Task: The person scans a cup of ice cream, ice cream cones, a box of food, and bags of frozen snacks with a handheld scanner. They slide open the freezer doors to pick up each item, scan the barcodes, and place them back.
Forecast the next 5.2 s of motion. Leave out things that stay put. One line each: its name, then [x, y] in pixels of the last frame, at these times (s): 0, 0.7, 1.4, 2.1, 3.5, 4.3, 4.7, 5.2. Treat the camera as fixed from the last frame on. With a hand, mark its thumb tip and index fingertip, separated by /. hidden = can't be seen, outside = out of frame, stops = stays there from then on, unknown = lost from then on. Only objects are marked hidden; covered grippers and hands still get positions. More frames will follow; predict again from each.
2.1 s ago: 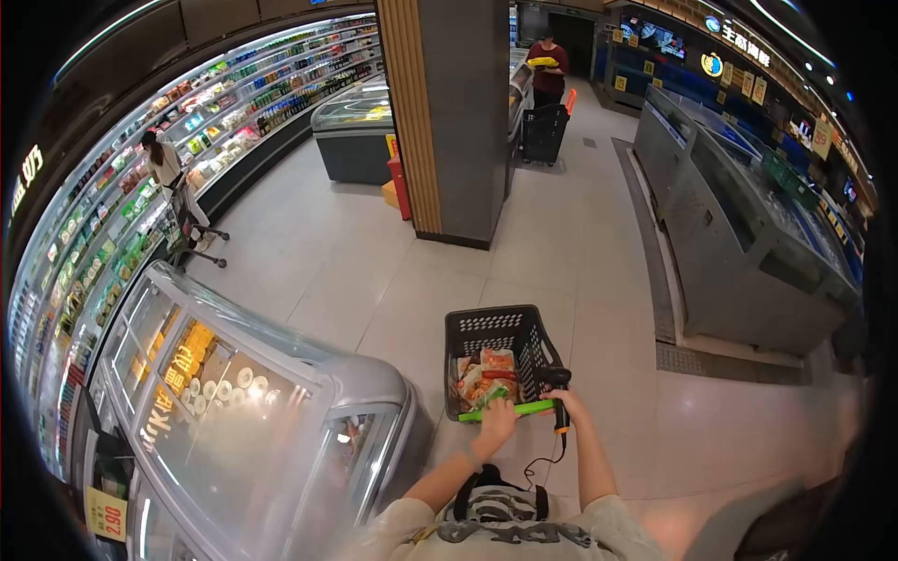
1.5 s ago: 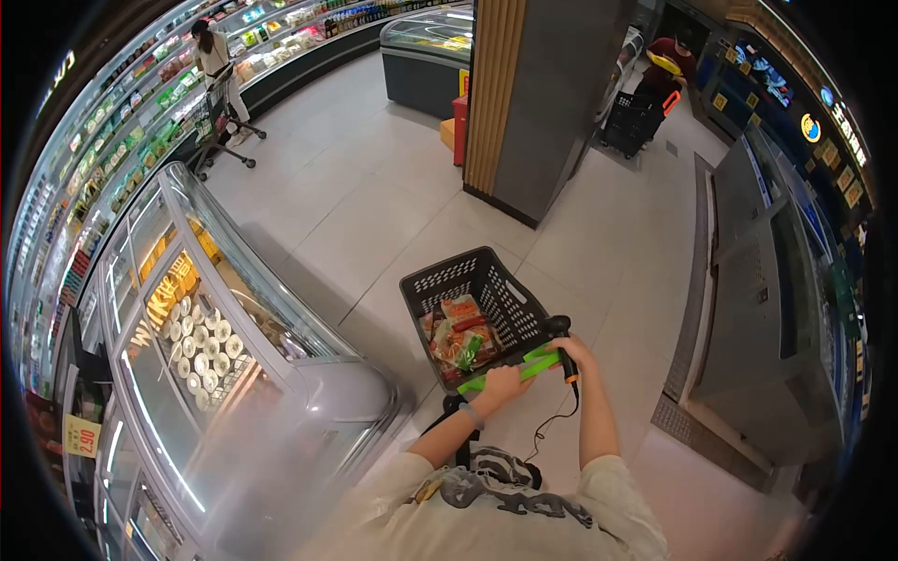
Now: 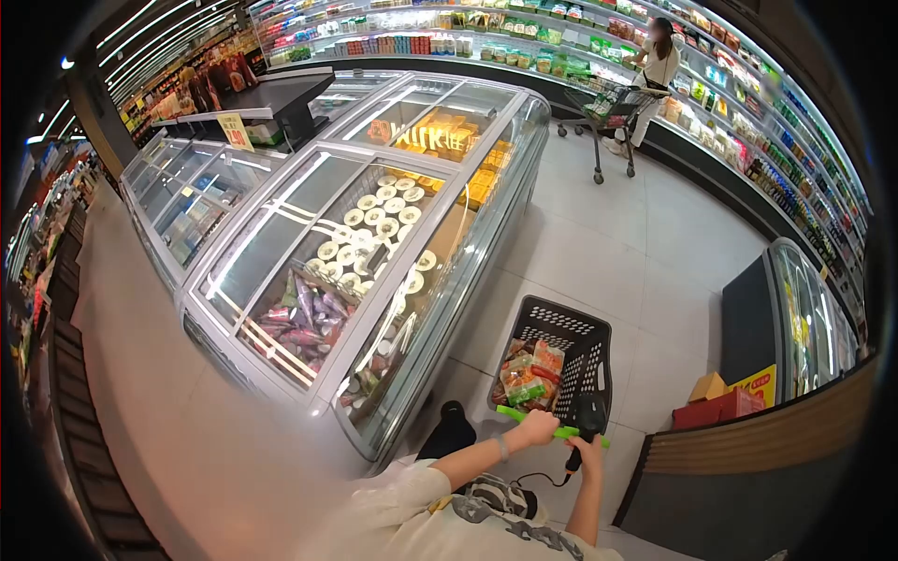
black shopping cart with green handle: [553, 367] [561, 297] [559, 253] [551, 235] [544, 215] stops
black and orange barcode scanner: [588, 419] [604, 317] [608, 246] [604, 214] [490, 122] [388, 180] [381, 195] [381, 220]
sliding glass freezer door: [344, 273] [344, 273] [348, 270] [315, 250] [293, 225] [284, 218] stops
orange ice cream cup with white lid: hidden hidden hidden hidden [367, 220] [381, 267] [388, 277] [368, 252]
left hand: [548, 436]/[547, 431] [564, 332]/[568, 324] [395, 242]/[375, 231] [353, 221]/[335, 216] [319, 211]/[302, 201] [394, 261]/[371, 266] [396, 269]/[382, 267] [384, 247]/[359, 245]
right hand: [572, 439]/[580, 429] [596, 326]/[599, 323] [601, 253]/[605, 250] [595, 218]/[595, 221] [491, 125]/[488, 127] [397, 174]/[385, 187] [383, 192]/[381, 206] [378, 220]/[379, 226]

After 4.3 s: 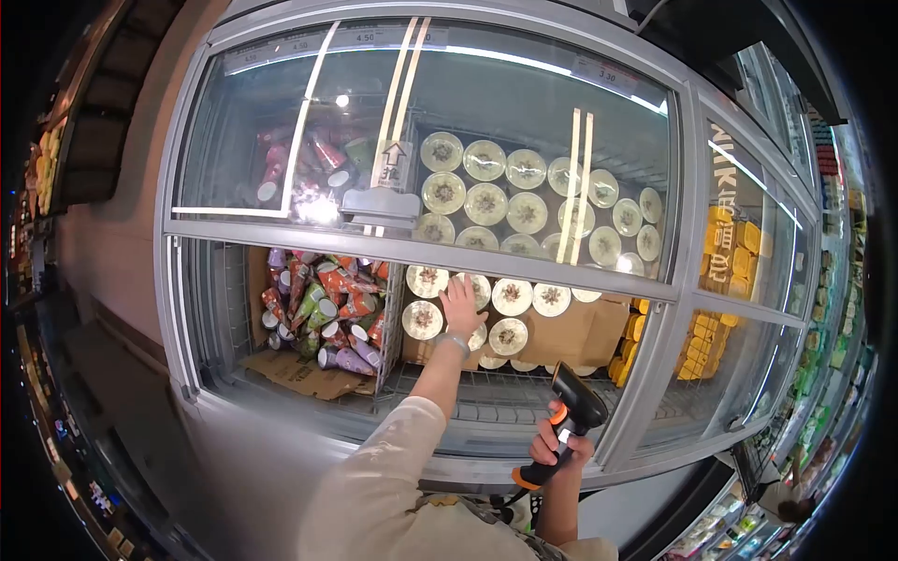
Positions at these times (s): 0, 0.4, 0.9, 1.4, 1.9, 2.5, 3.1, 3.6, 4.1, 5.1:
black and orange barcode scanner: [571, 411] [546, 374] [520, 334] [486, 356] [490, 472] [447, 520] [466, 538] [488, 528] outside outside
orange ice cream cup with white lid: [471, 292] [466, 296] [469, 297] [434, 420] [404, 496] [403, 558] [377, 556] outside outside [315, 558]
left hand: [485, 314]/[466, 278] [480, 310]/[480, 282] [484, 326]/[477, 276] [415, 431]/[394, 355] [353, 496]/[389, 441] outside/[341, 511] [333, 556]/[361, 515] outside outside [340, 533]/outside
right hand: [575, 443]/[553, 403] [544, 396]/[526, 369] [516, 331]/[507, 331] [478, 374]/[459, 356] [456, 495]/[468, 450] [444, 515]/[433, 493] [426, 547]/[446, 520] [461, 526]/[458, 516] outside/[463, 546] outside

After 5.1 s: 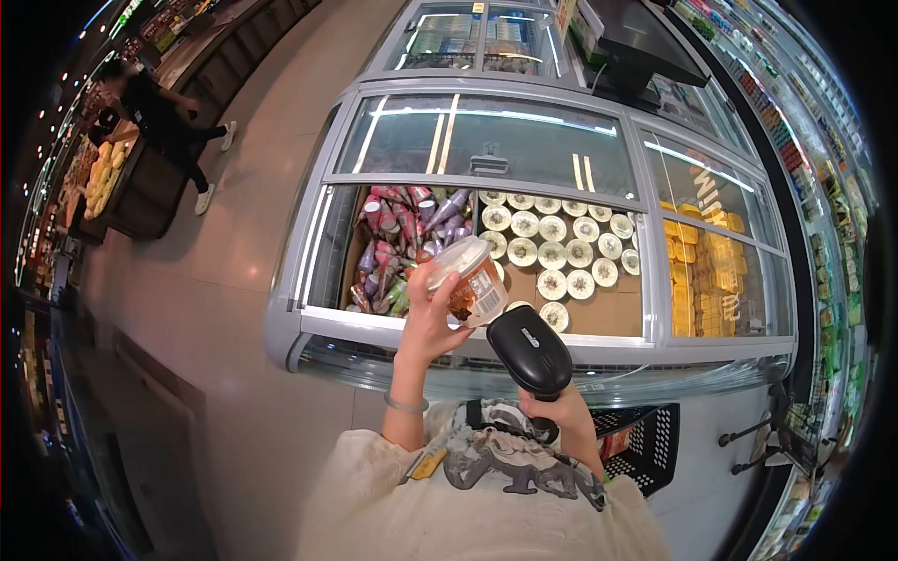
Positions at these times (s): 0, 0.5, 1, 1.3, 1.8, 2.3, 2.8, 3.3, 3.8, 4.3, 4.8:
black and orange barcode scanner: [532, 355] [524, 352] [561, 289] [586, 260] [578, 247] [585, 241] [586, 239] [582, 256] [582, 274] [571, 286] [569, 285]
orange ice cream cup with white lid: [469, 283] [468, 282] [480, 256] [523, 250] [525, 260] [527, 273] [525, 272] [512, 254] stops
left hand: [471, 321]/[455, 273] [468, 321]/[457, 277] [477, 292]/[472, 238] [513, 275]/[539, 247] [526, 280]/[538, 265] [520, 286]/[536, 283] [518, 290]/[530, 279] [487, 279]/[488, 278] [375, 265]/[378, 259] [429, 271]/[433, 277] [427, 261]/[428, 270]
right hand: [521, 405]/[522, 378] [517, 402]/[516, 378] [551, 322]/[547, 304] [589, 271]/[576, 268] [579, 257]/[568, 257] [587, 248]/[576, 249] [587, 249]/[578, 247] [584, 261]/[574, 261] [584, 285]/[573, 277] [580, 299]/[564, 288] [578, 297]/[562, 287]

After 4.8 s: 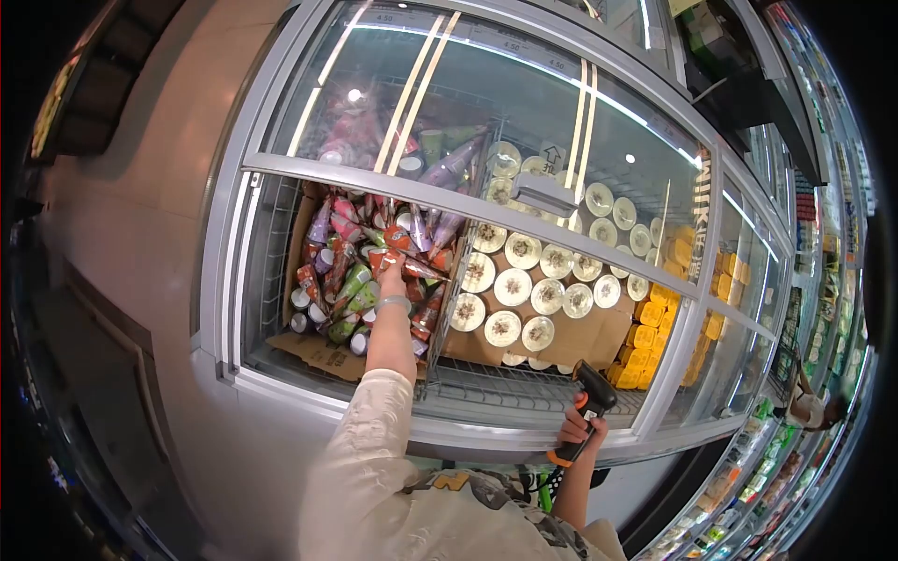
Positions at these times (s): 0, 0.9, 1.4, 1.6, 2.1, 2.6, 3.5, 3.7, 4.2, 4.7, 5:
black and orange barcode scanner: [591, 398] [522, 461] [499, 473] [496, 479] [488, 478] [565, 453] [493, 262] [519, 271] [529, 275] [511, 276] [499, 292]
red-orange ice cream cone: [401, 264] [456, 413] [458, 427] [458, 433] [452, 433] [396, 403] [387, 261] stops
purple ice cream cone: [445, 231] [445, 231] [445, 231] [445, 231] [445, 231] [445, 231] [445, 231] [445, 231] [422, 239] [441, 250] [426, 259]
left hand: [400, 253]/[400, 259] [461, 403]/[469, 357] [461, 418]/[475, 375] [461, 423]/[475, 381] [454, 423]/[466, 383] [384, 376]/[398, 343] [403, 271]/[362, 254] [404, 281]/[363, 264] [458, 240]/[448, 222] [435, 260]/[438, 269] [419, 275]/[425, 284]
right hand: [596, 420]/[581, 396] [500, 493]/[503, 481] [477, 498]/[484, 491] [473, 506]/[483, 497] [471, 506]/[479, 501] [540, 492]/[559, 464] [479, 279]/[485, 268] [505, 288]/[506, 271] [512, 292]/[513, 288] [495, 303]/[495, 296] [486, 321]/[483, 299]

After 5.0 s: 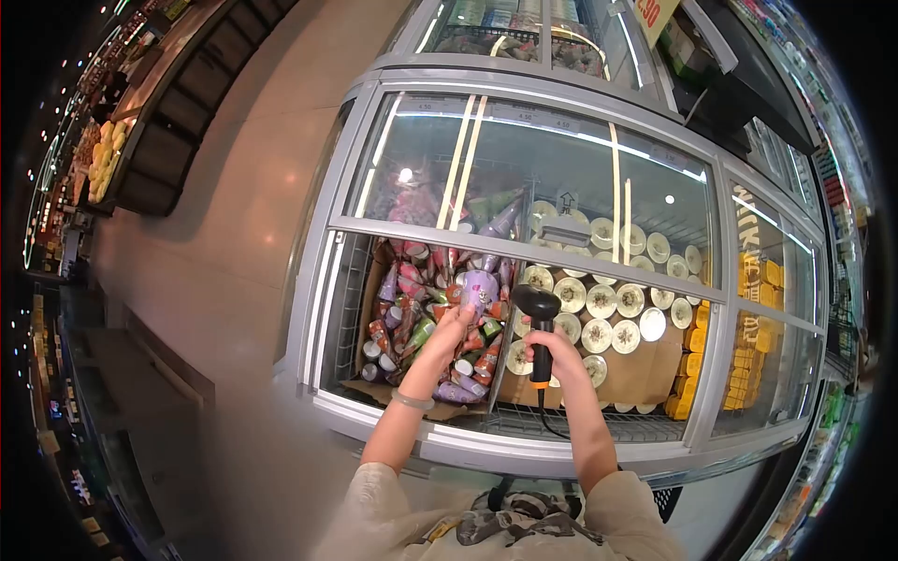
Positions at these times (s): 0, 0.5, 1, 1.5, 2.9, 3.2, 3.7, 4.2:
black and orange barcode scanner: [537, 313] [553, 309] [518, 322] [521, 321] [545, 317] [540, 319] [546, 317] [528, 321]
purple ice cream cone: [477, 292] [467, 281] [479, 281] [481, 285] [492, 303] stops
green ice cream cone: [420, 334] [420, 334] [420, 334] [420, 334] [420, 334] [420, 334] [423, 329] [479, 321]
left hand: [473, 306]/[479, 314] [457, 311]/[448, 281] [454, 307]/[460, 277] [454, 308]/[466, 280] [491, 334]/[478, 310] [453, 323]/[448, 321] [437, 354]/[440, 335] [476, 328]/[477, 289]
right hand: [528, 336]/[526, 321] [544, 337]/[544, 327] [515, 360]/[515, 350] [520, 363]/[515, 346] [546, 348]/[558, 328] [542, 349]/[552, 330] [549, 347]/[560, 327] [521, 353]/[522, 332]

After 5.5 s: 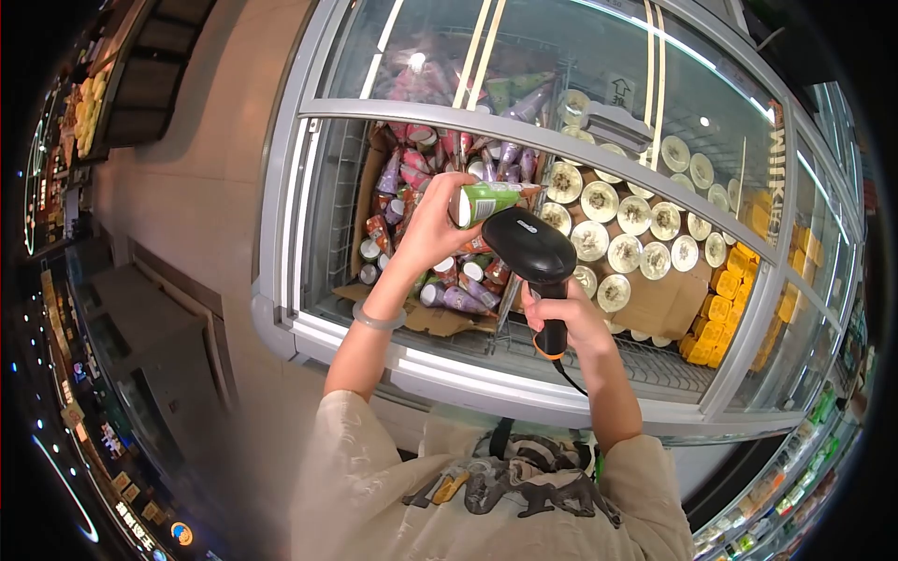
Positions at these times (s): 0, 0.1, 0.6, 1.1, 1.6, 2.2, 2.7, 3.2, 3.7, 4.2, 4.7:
black and orange barcode scanner: [533, 255] [533, 256] [531, 254] [559, 238] [572, 231] [574, 228] [569, 224] [533, 246] [507, 258] [530, 241] [541, 236]
green ice cream cone: [488, 202] [490, 202] [490, 202] [434, 223] [439, 221] [432, 223] [469, 259] stops
green ice cream cone: [431, 251] [431, 251] [431, 251] [431, 251] hidden hidden [431, 229] [444, 202] [475, 196] [406, 173] [431, 229]
left hand: [483, 225]/[472, 182] [482, 226]/[473, 183] [479, 225]/[473, 182] [433, 212]/[412, 192] [437, 246]/[436, 227] [463, 227]/[459, 210] [439, 247]/[419, 224] [427, 225]/[424, 191] [453, 220]/[449, 184] [403, 200]/[387, 184] [430, 249]/[414, 235]
right hand: [534, 311]/[529, 291] [535, 313]/[528, 291] [535, 311]/[527, 290] [551, 280]/[553, 273] [560, 274]/[561, 264] [562, 272]/[565, 264] [561, 266]/[564, 258] [529, 292]/[527, 274] [506, 309]/[504, 292] [520, 293]/[519, 271] [529, 285]/[527, 263]

